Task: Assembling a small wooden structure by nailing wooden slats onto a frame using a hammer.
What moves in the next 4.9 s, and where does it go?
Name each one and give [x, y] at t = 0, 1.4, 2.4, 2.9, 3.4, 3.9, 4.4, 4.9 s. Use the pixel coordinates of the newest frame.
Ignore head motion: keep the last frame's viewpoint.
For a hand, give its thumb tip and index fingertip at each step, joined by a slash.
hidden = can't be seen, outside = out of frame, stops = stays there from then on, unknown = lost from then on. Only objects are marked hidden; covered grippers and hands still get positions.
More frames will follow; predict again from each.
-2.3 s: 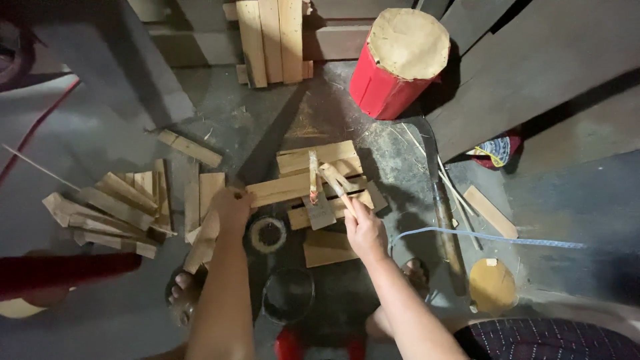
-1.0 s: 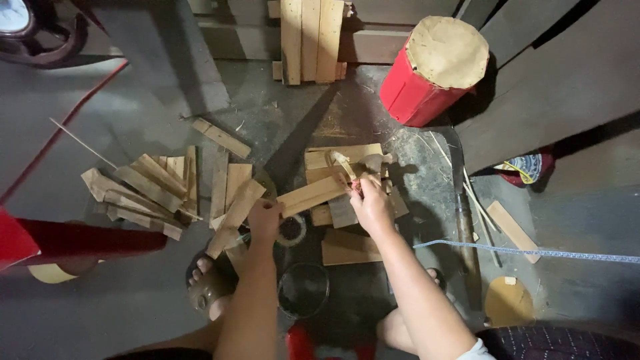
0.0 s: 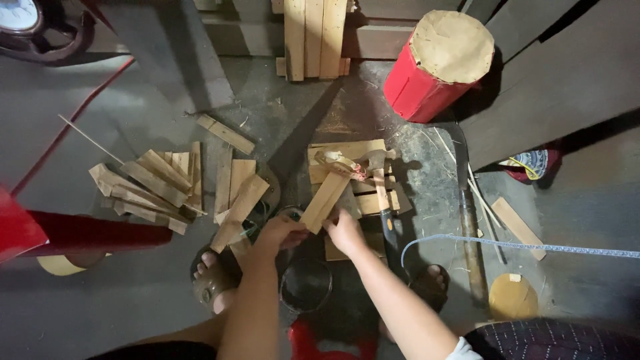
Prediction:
wooden slat with attached hoop: [327, 198] [327, 176] stops
bamboo hoop with purple wrapping: [306, 285] [306, 285] [306, 285] [330, 231] [333, 208] stops
left hand: [306, 227]/[302, 228] [308, 213]/[308, 212] [295, 211]/[296, 213] [304, 203]/[302, 204] [313, 206]/[313, 212] [303, 205]/[306, 208] [301, 205]/[304, 207] [304, 204]/[300, 202]
right hand: [322, 222]/[330, 218] [358, 225]/[359, 226] [323, 276]/[322, 271] [347, 239]/[345, 249] [351, 216]/[345, 223] [344, 207]/[342, 210] [345, 204]/[346, 209] [348, 205]/[351, 207]

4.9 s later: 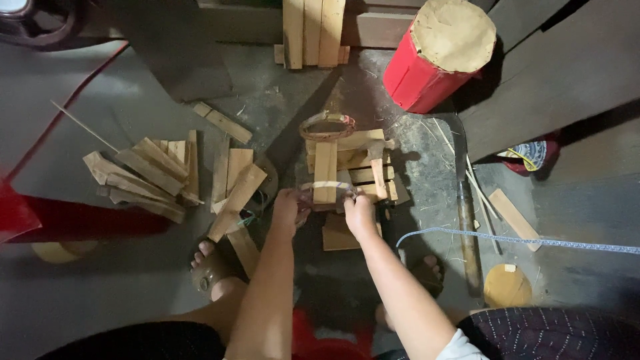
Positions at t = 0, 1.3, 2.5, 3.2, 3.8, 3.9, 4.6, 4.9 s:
claw hammer: [382, 194] [382, 194] [382, 194] [382, 194] [382, 193] [382, 195] [391, 224] [361, 233]
left hand: [302, 194]/[297, 192] [325, 199]/[323, 198] [325, 201]/[325, 200] stops
right hand: [346, 195]/[349, 197] [348, 198]/[354, 194] [333, 202]/[333, 203] [355, 208]/[366, 207] [374, 204]/[389, 195] [373, 211]/[395, 194] [375, 236]/[372, 229] [355, 240]/[360, 244]

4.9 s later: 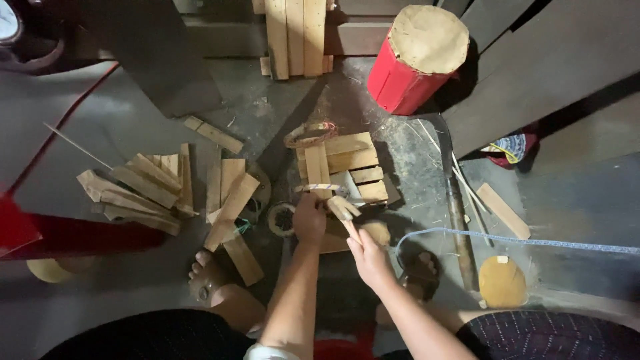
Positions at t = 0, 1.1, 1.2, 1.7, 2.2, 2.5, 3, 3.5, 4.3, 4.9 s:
claw hammer: [353, 231] [347, 223] [349, 222] [351, 221] [350, 220] [348, 222] [355, 217] [349, 217] [355, 218] [357, 214]
bamboo hoop with purple wrapping: [320, 190] [324, 187] [322, 188] [324, 188] [326, 185] [328, 188] [330, 187] [328, 188] [330, 184] [331, 182]
left hand: [320, 203]/[322, 205] [323, 202]/[323, 204] [320, 203]/[322, 206] [321, 202]/[322, 204] [310, 202]/[296, 193] [320, 202]/[307, 208] [316, 202]/[308, 192] [310, 195]/[308, 187] stops
right hand: [349, 240]/[354, 243] [345, 234]/[352, 235] [347, 233]/[354, 234] [348, 231]/[356, 231] [348, 232]/[354, 232] [344, 233]/[353, 232] [352, 228]/[359, 227] [347, 228]/[354, 227] [352, 229]/[358, 227] [354, 221]/[360, 225]

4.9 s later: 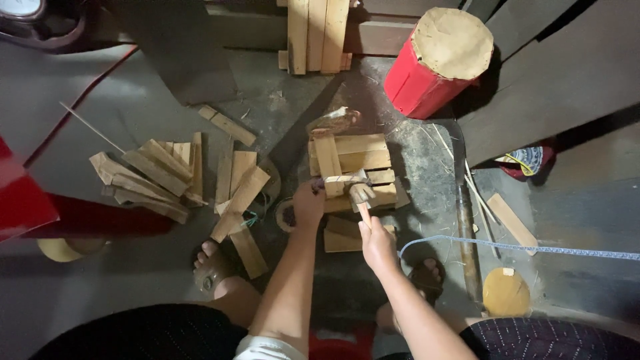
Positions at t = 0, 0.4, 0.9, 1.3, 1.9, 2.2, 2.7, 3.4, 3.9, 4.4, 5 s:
claw hammer: [365, 215] [363, 215] [360, 215] [360, 217] [363, 218] [355, 217] [365, 218] [371, 216] [359, 214] [362, 211] [381, 221]
right hand: [362, 223]/[368, 226] [361, 225]/[366, 228] [360, 224]/[363, 227] [357, 227]/[363, 230] [358, 231]/[364, 234] [353, 227]/[359, 230] [363, 229]/[367, 233] [367, 226]/[371, 233] [355, 223]/[360, 226] [359, 219]/[364, 223] [374, 233]/[379, 231]

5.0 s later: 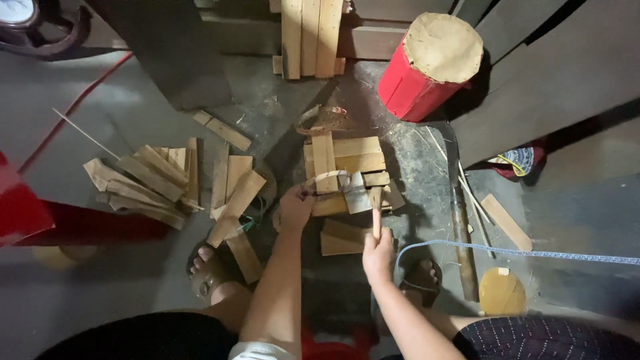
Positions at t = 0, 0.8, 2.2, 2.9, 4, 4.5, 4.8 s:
claw hammer: [377, 223] [369, 190] stops
bamboo hoop with purple wrapping: [326, 184] [290, 179] [320, 186] [336, 189] [335, 195] stops
left hand: [309, 196]/[305, 188] [287, 197]/[290, 192] [310, 201]/[311, 200] [320, 200]/[310, 190] [313, 196]/[315, 192] [309, 195]/[308, 193] [312, 194]/[314, 192]
right hand: [370, 235]/[376, 233] [337, 195]/[332, 192] [359, 185]/[352, 185] [353, 195]/[352, 190] [354, 197]/[362, 185] [328, 208]/[341, 198] [335, 204]/[343, 207]

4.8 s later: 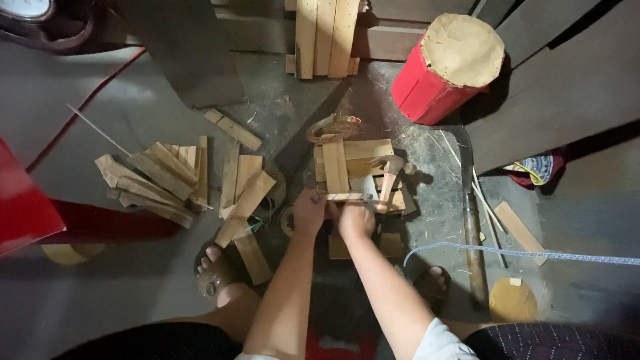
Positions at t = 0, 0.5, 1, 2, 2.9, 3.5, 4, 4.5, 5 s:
claw hammer: [384, 202] [384, 202] [384, 202] [384, 202] [384, 247] [368, 233] [366, 231] stops
bamboo hoop with purple wrapping: [344, 197] [346, 196] [348, 195] [348, 198] [346, 190] [340, 188] [343, 188] [342, 181] [343, 182]
left hand: [321, 196]/[323, 194] [325, 199]/[321, 198] [328, 203]/[327, 206] [331, 203]/[325, 199] [333, 199]/[328, 205] [316, 195]/[319, 206] [318, 198]/[319, 205] [327, 198]/[319, 197] [326, 200]/[323, 202]
right hand: [343, 207]/[351, 210] [352, 211]/[355, 204] [339, 215]/[353, 205] [348, 222]/[349, 213] [372, 254]/[376, 269] [363, 242]/[364, 254] [361, 238]/[364, 245] [369, 234]/[369, 242] [363, 235]/[367, 242]

